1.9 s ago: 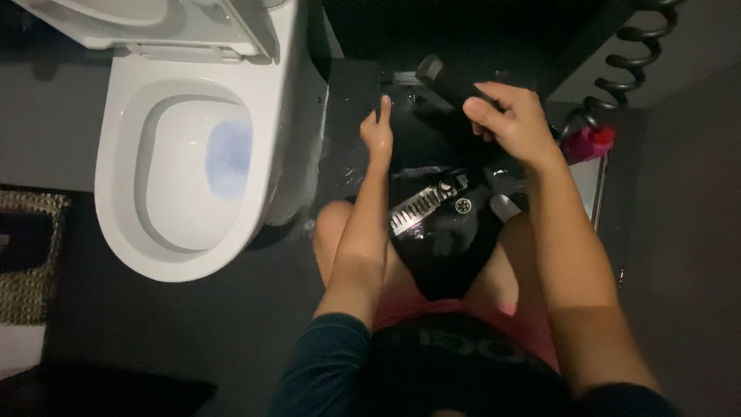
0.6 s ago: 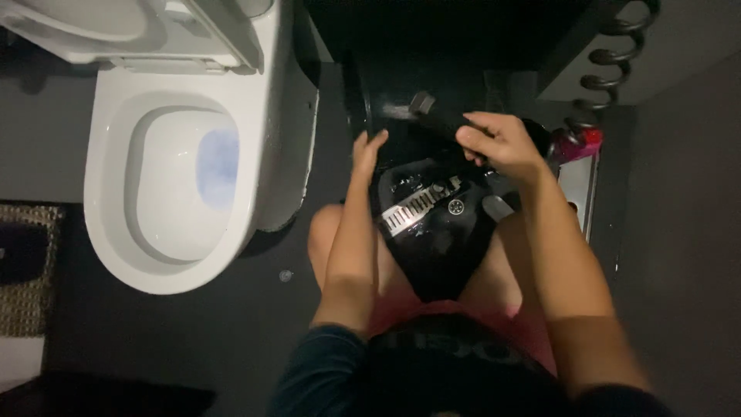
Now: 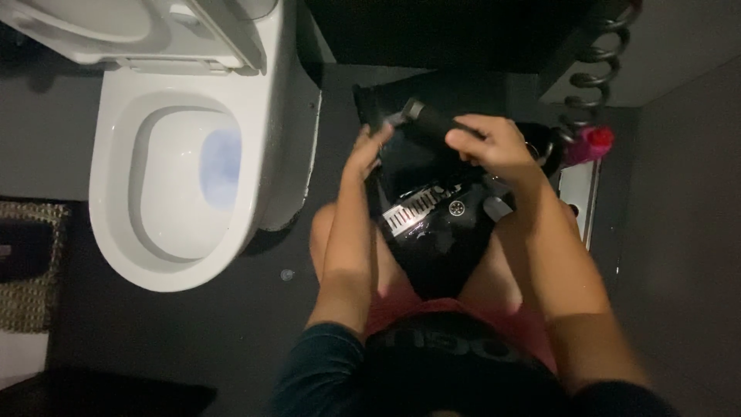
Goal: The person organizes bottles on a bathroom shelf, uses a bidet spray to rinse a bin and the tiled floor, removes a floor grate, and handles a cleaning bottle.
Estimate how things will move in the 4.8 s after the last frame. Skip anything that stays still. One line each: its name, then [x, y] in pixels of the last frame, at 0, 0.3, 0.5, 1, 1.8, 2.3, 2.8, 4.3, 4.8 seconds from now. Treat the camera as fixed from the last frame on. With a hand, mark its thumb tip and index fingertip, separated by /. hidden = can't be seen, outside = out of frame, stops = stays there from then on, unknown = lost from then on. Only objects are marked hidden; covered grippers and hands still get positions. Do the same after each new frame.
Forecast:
black bidet sprayer: [442, 125] [456, 126] [506, 99] [433, 132] [448, 100] [438, 123] [436, 133] [537, 115] [579, 94]
black bucket: [428, 122] [425, 122] [412, 106] [399, 109] [403, 117] [419, 116] [425, 130] [393, 112] [396, 111]
left hand: [392, 139]/[383, 131] [383, 111]/[374, 115] [373, 122]/[367, 125] [393, 137]/[376, 107] [377, 124]/[373, 117] [381, 159]/[378, 142] [381, 126]/[374, 131] [320, 137]/[338, 148] [320, 140]/[335, 152]
right hand: [452, 135]/[449, 134] [469, 138]/[467, 131] [513, 119]/[507, 122] [441, 140]/[442, 151] [456, 114]/[449, 123] [448, 132]/[444, 145] [444, 143]/[447, 159] [555, 133]/[542, 133] [590, 111]/[573, 127]

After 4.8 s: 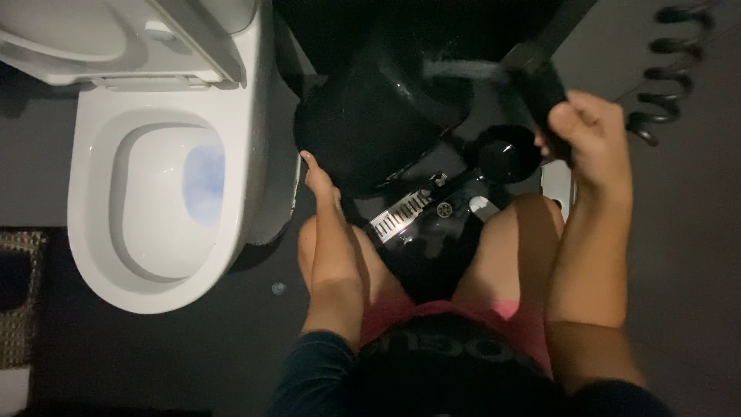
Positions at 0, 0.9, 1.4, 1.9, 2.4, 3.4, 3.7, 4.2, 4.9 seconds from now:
black bidet sprayer: [544, 95] [506, 120] [477, 142] [470, 95] [464, 142] [470, 133] [481, 133] [468, 145] [440, 138]
black bucket: [376, 118] [371, 120] [371, 121] [393, 120] [395, 134] [411, 137] [399, 120] [386, 122] [398, 102]
left hand: [303, 151]/[319, 162] [301, 151]/[320, 162] [316, 141]/[326, 155] [356, 140]/[349, 142] [350, 139]/[351, 144] [370, 128]/[369, 123] [363, 126]/[362, 125] [378, 133]/[371, 118] [376, 81]/[388, 84]
right hand: [555, 111]/[542, 126] [519, 138]/[512, 131] [494, 156]/[487, 149] [485, 115]/[472, 123] [477, 158]/[471, 156] [478, 149]/[470, 142] [493, 151]/[484, 148] [480, 162]/[471, 158] [457, 154]/[449, 147]

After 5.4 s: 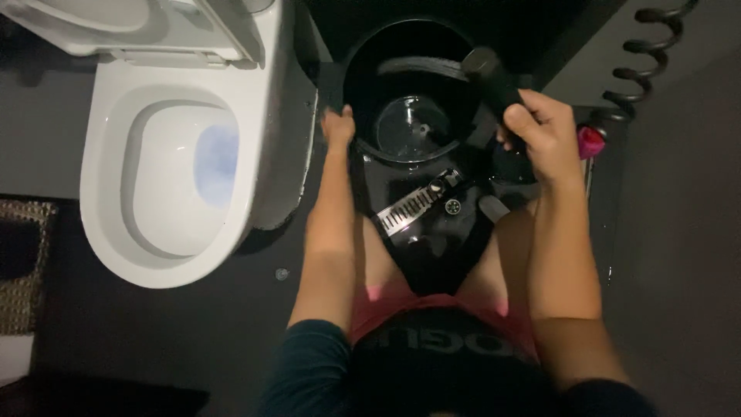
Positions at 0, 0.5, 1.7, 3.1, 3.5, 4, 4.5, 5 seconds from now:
black bidet sprayer: [498, 93] [449, 119] [443, 114] [536, 127] [543, 132] [564, 147] [580, 156] [581, 173]
black bucket: [413, 93] [431, 97] [432, 111] [358, 72] [353, 56] [417, 77] [437, 81] [437, 81]
left hand: [348, 99]/[336, 99] [368, 88]/[373, 95] [372, 112]/[367, 110] [439, 67]/[438, 49] [411, 31]/[407, 21] [353, 101]/[335, 96] [480, 192]/[488, 171] [469, 182]/[462, 177]
right hand: [507, 108]/[498, 117] [464, 137]/[460, 122] [453, 131]/[456, 114] [542, 144]/[545, 127] [548, 150]/[554, 134] [567, 163]/[578, 148] [583, 176]/[590, 163] [585, 190]/[595, 175]

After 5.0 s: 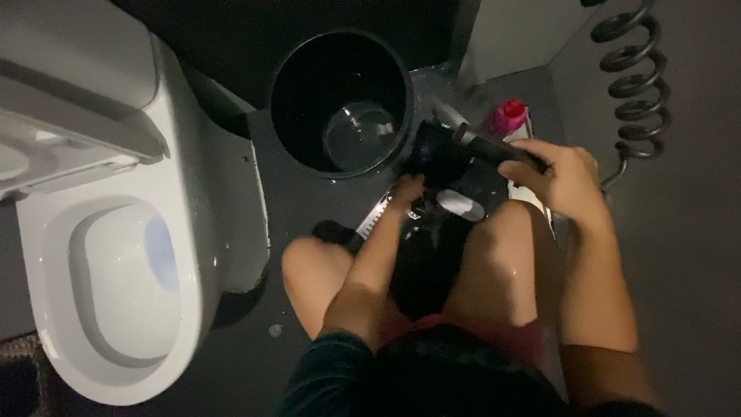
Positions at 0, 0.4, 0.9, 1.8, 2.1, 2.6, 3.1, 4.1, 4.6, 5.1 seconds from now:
black bidet sprayer: [496, 152] [495, 154] [493, 169] [534, 133] [530, 141] [521, 135] [508, 143] [524, 133] [517, 158] [531, 140]
black water dipper: [440, 153] [450, 124] [473, 93] [459, 141] [449, 134] [454, 141] [457, 138] [462, 123] [460, 116] [469, 142]
left hand: [425, 178]/[418, 175] [430, 152]/[432, 158] [447, 139]/[439, 128] [424, 176]/[421, 165] [418, 176]/[415, 167] [433, 179]/[416, 151] [438, 166]/[426, 156] [439, 159]/[434, 152] [442, 161]/[433, 147] [422, 165]/[430, 155]
right hand: [504, 168]/[510, 149] [513, 171]/[509, 161] [510, 185]/[511, 173] [547, 151]/[554, 139] [544, 157]/[552, 146] [533, 154]/[547, 140] [525, 158]/[527, 142] [533, 153]/[552, 139] [531, 173]/[549, 162] [542, 158]/[557, 145]

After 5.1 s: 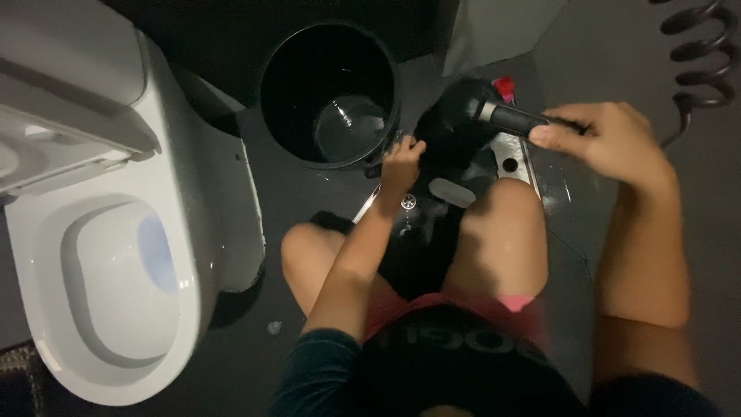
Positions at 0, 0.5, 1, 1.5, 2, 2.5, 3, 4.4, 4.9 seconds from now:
black bidet sprayer: [520, 122] [496, 137] [507, 114] [498, 135] [501, 137] [503, 139] [503, 142] [416, 123] hidden
black water dipper: [456, 124] [439, 117] [450, 126] [452, 110] [453, 84] [456, 60] [482, 60] [356, 132] [356, 132]
left hand: [414, 156]/[422, 146] [432, 159]/[423, 147] [432, 149]/[430, 165] [439, 144]/[432, 146] [447, 117]/[454, 115] [459, 105]/[466, 98] [444, 93]/[454, 102] [306, 140]/[279, 145] [323, 154]/[319, 161]
right hand: [532, 139]/[547, 126] [511, 151]/[521, 141] [519, 132]/[532, 116] [511, 150]/[518, 141] [512, 153]/[523, 142] [516, 155]/[524, 147] [517, 157]/[523, 143] [418, 153]/[424, 118] [375, 96]/[371, 85]

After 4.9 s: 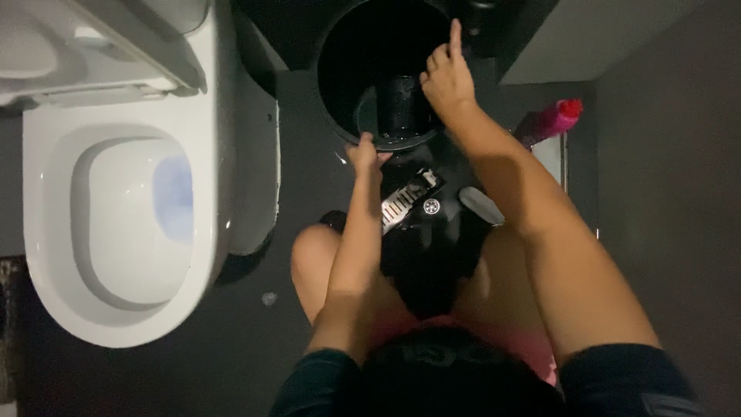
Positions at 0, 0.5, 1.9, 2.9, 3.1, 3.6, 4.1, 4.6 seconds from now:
black bucket: [388, 75] [405, 104] stops
slotted metal floor grate: [404, 200] [404, 200] [460, 170] [453, 188] [451, 203] [451, 203] [451, 203] [462, 213]
small round drain strainer: [432, 206] [432, 206] [423, 211] [420, 232] [420, 232] [420, 232] [420, 232] hidden
white scrub brush: [480, 206] [480, 206] [501, 213] [590, 169] [598, 166] [530, 167] [509, 184] [535, 227]
pink cleaner bottle with red cap: [550, 122] [550, 122] [550, 122] [573, 148] [569, 153] [487, 226] [466, 248] [484, 288]
left hand: [364, 133]/[356, 140] [380, 220]/[357, 215] [450, 219]/[444, 208] [409, 219]/[399, 210] [382, 228]/[373, 223] [318, 291]/[304, 277] [316, 324]/[311, 321] [434, 251]/[430, 237]
right hand: [436, 86]/[434, 73] [447, 150]/[449, 152] [491, 222]/[507, 202] [546, 153]/[571, 152] [567, 143]/[590, 156] [517, 200]/[528, 171] [506, 226]/[517, 210] [519, 269]/[531, 245]

